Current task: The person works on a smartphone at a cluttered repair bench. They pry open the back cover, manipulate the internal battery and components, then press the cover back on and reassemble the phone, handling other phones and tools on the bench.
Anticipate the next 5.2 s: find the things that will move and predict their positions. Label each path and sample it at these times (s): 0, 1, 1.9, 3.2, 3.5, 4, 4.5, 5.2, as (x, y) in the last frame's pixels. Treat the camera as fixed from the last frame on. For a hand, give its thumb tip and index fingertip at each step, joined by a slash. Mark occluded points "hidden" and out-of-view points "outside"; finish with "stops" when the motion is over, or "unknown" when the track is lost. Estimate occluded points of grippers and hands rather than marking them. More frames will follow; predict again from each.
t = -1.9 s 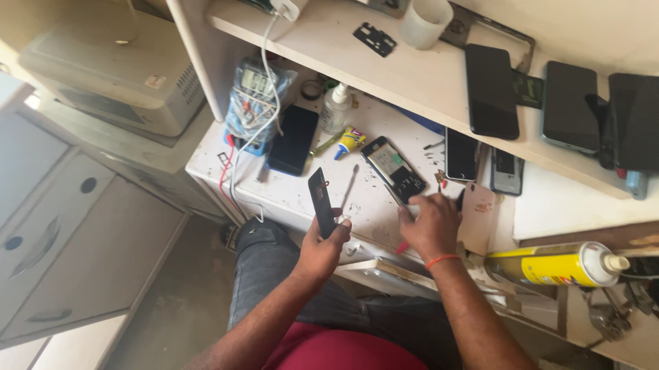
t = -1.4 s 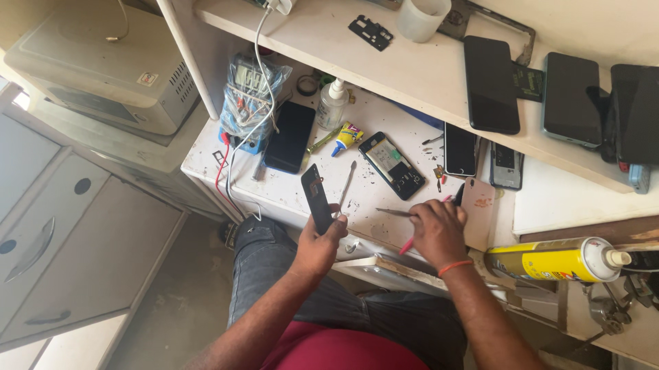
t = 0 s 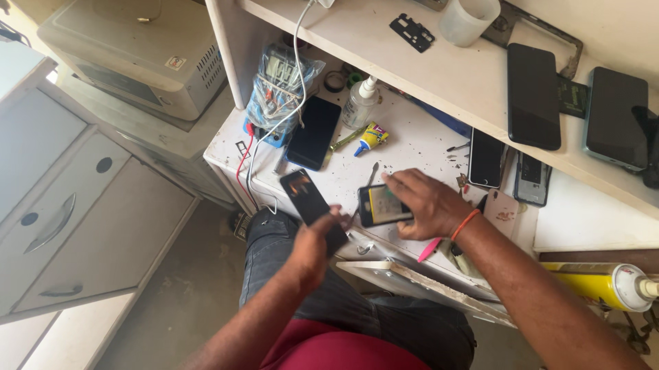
dark blue phone back cover: (313, 211) (288, 209) (330, 222) (364, 180) (358, 182) (370, 163) (364, 164) (373, 171)
opened smartphone with exposed battery: (391, 203) (369, 218) (371, 207) stops
left hand: (334, 212)/(340, 208) (313, 216)/(313, 209) (304, 209)/(350, 216) (377, 178)/(366, 180) (365, 167)/(364, 184) (382, 166)/(367, 156) (362, 174)/(367, 165) (367, 185)/(390, 185)
right hand: (403, 223)/(386, 174) (396, 229)/(356, 197) (426, 213)/(420, 202) (385, 171)/(388, 167) (388, 176)/(388, 168) (393, 177)/(389, 172) (386, 184)/(396, 176) (389, 186)/(397, 178)

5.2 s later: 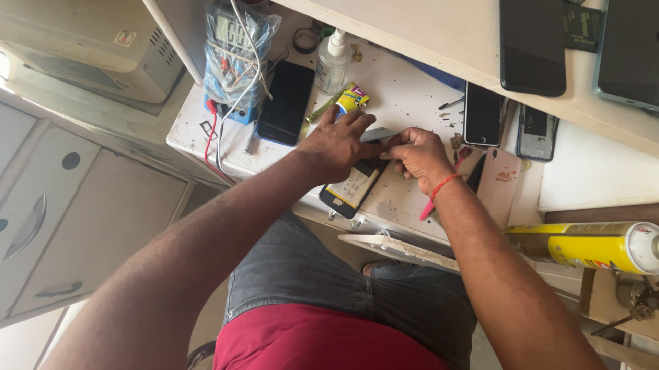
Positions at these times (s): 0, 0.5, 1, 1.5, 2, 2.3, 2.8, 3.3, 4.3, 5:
dark blue phone back cover: (362, 139) (361, 144) (359, 141) (360, 140) (358, 132) (356, 133) (350, 137) stops
left hand: (356, 155)/(382, 152) (345, 167)/(377, 162) (344, 172)/(377, 164) (349, 167)/(376, 160) (349, 165)/(379, 151) (351, 169)/(375, 155) (355, 166)/(374, 152) (350, 163)/(369, 151) (352, 169)/(372, 154) (357, 171)/(375, 154)
right hand: (382, 154)/(390, 144) (378, 156)/(388, 144) (381, 158)/(387, 146) (380, 159)/(385, 145) (375, 159)/(385, 141) (379, 157)/(384, 139) (407, 184)/(402, 173) (391, 207)/(387, 193) (393, 186)/(380, 172) (400, 170)/(384, 160)

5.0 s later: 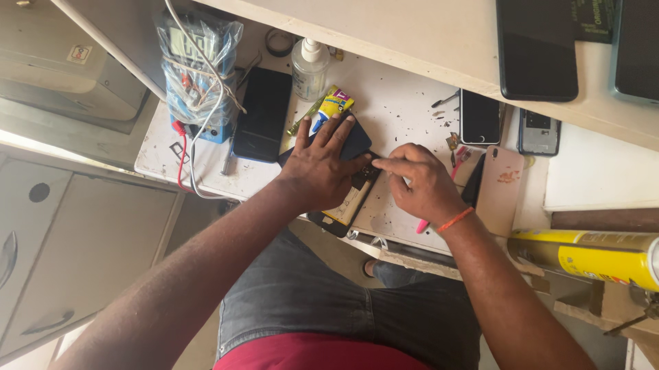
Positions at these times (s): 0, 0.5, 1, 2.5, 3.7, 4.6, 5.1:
left hand: (349, 177)/(367, 156) (347, 185)/(365, 160) (350, 182)/(367, 157) (359, 168)/(372, 157) (363, 171)/(371, 161) (350, 194)/(367, 158) (357, 192)/(367, 166)
right hand: (394, 173)/(376, 164) (393, 184)/(375, 177) (372, 183)/(377, 177) (391, 154)/(387, 153) (385, 167)/(381, 165) (384, 175)/(377, 175) (390, 174)/(377, 175)

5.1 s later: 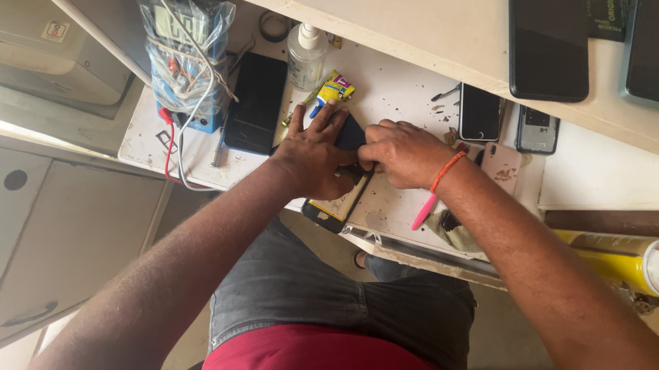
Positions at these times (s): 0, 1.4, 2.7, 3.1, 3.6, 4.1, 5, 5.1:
dark blue phone back cover: (333, 139) (332, 136) (319, 139) (320, 139) (318, 138) stops
left hand: (352, 185)/(362, 159) (346, 189)/(363, 151) (342, 175)/(357, 153) (341, 179)/(359, 160) (337, 179)/(354, 165) (343, 185)/(357, 163) (345, 184)/(360, 161) (350, 182)/(364, 159)
right hand: (385, 168)/(373, 168) (398, 150)/(388, 145) (379, 181)/(358, 171) (383, 182)/(361, 172) (388, 178)/(368, 163) (389, 180)/(369, 165) (393, 182)/(373, 170) (390, 183)/(369, 170)

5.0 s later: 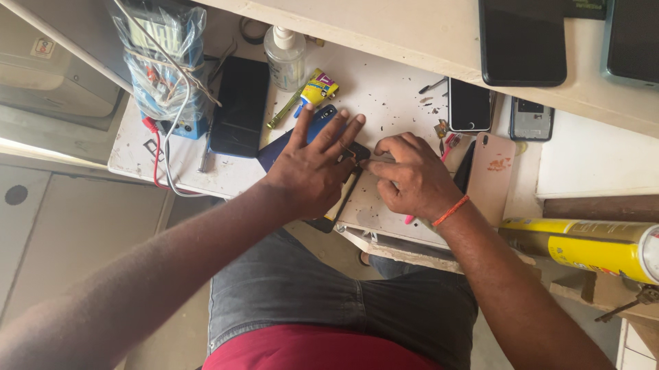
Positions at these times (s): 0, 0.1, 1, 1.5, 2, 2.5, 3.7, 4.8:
right hand: (387, 178)/(366, 167) (384, 179)/(362, 167) (378, 178)/(363, 172) (387, 175)/(370, 165) (380, 186)/(358, 171) (375, 175)/(356, 168) (373, 156)/(372, 143) (371, 157)/(375, 143)

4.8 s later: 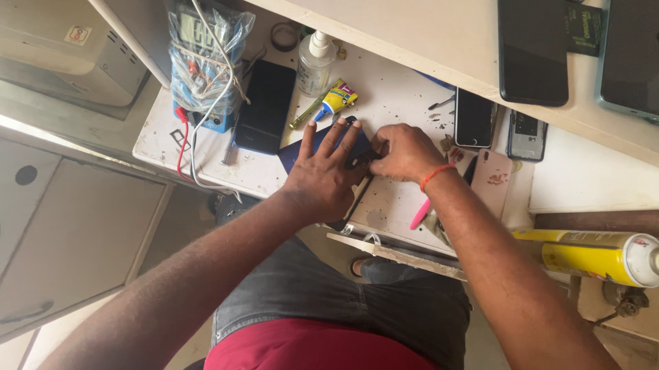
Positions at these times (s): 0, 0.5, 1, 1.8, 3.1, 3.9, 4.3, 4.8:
left hand: (346, 187)/(366, 167) (344, 190)/(363, 169) (348, 185)/(365, 168) (349, 182)/(364, 166) (348, 180)/(361, 161) (351, 176)/(368, 158) (321, 180)/(324, 133) (318, 184)/(330, 120)
right hand: (375, 167)/(379, 154) (374, 168)/(376, 148) (373, 169)/(379, 149) (389, 183)/(377, 177) (361, 189)/(364, 185) (390, 186)/(374, 175) (380, 181)/(381, 180) (376, 193)/(380, 192)

